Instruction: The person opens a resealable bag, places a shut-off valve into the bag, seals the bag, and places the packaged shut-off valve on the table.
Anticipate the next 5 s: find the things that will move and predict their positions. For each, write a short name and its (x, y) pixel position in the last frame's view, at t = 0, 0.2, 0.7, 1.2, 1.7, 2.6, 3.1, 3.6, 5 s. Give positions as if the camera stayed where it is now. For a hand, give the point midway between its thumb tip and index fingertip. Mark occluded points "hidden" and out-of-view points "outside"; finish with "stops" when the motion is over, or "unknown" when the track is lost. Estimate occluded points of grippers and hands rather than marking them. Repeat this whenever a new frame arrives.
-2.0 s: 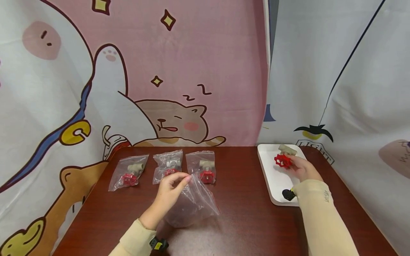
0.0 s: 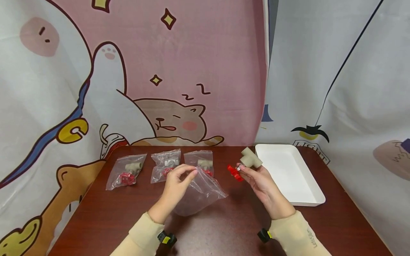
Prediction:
beige shut-off valve with red handwheel: (244, 164) (239, 164) (227, 165) (221, 171) (218, 174) (214, 178) (214, 181) (212, 181) (197, 198)
right hand: (247, 162) (242, 163) (232, 166) (224, 172) (224, 176) (218, 177) (216, 178) (217, 178) (214, 188)

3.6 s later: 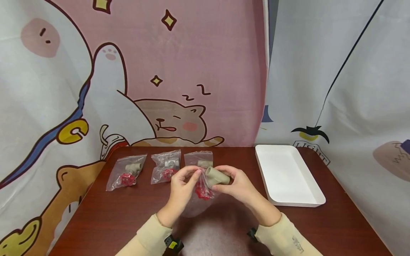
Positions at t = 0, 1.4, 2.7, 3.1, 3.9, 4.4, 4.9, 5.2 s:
beige shut-off valve with red handwheel: (212, 182) (197, 198) (201, 201) stops
right hand: (217, 179) (215, 188) (219, 183) (210, 178) (213, 180) (217, 183) (218, 183) (221, 185)

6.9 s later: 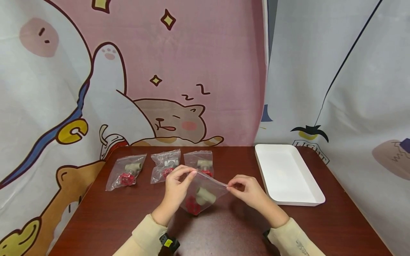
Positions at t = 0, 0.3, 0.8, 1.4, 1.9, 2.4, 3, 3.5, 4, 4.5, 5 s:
beige shut-off valve with red handwheel: (201, 200) (202, 200) (201, 199) (202, 198) (201, 197) (206, 198) (221, 197) (232, 188) (233, 187) (233, 187) (237, 185)
clear resealable plastic bag: (203, 193) (204, 193) (203, 192) (204, 191) (206, 192) (211, 193) (227, 190) (234, 181) (233, 180) (236, 178) (236, 178)
left hand: (201, 172) (201, 172) (202, 173) (201, 179) (207, 180) (212, 180) (227, 175) (236, 165) (239, 163) (240, 180) (238, 179)
right hand: (232, 189) (233, 189) (232, 188) (234, 187) (259, 180) (318, 179) (325, 189) unknown

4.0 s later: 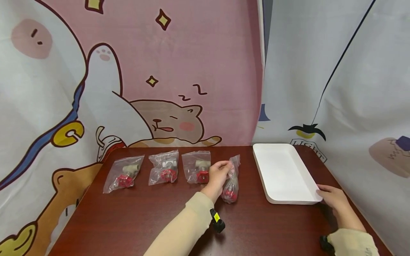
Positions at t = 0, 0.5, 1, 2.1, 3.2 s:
beige shut-off valve with red handwheel: (231, 187) (232, 187) (236, 185) (240, 178) (238, 174)
clear resealable plastic bag: (231, 180) (234, 178) (235, 178) (235, 173) (233, 168)
left hand: (237, 163) (238, 180) (236, 179) (235, 171) (246, 176)

